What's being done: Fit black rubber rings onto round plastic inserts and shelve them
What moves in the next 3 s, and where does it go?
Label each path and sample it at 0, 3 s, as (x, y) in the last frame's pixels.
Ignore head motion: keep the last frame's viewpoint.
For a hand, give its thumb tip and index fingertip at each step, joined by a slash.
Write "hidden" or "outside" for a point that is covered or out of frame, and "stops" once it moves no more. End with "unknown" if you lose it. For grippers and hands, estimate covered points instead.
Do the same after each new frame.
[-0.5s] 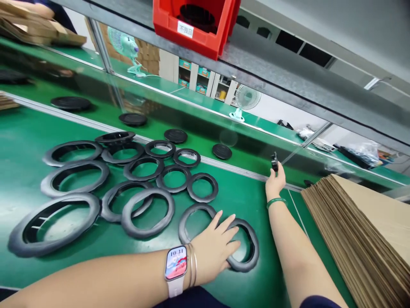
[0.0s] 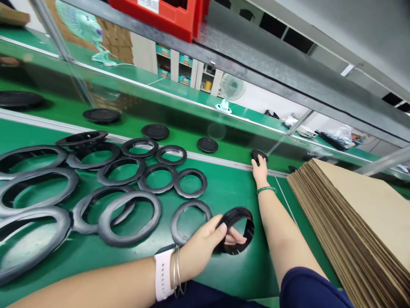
left hand: (229, 226)/(237, 234) (235, 243)/(229, 232)
right hand: (253, 160)/(258, 155) (270, 162)/(269, 163)

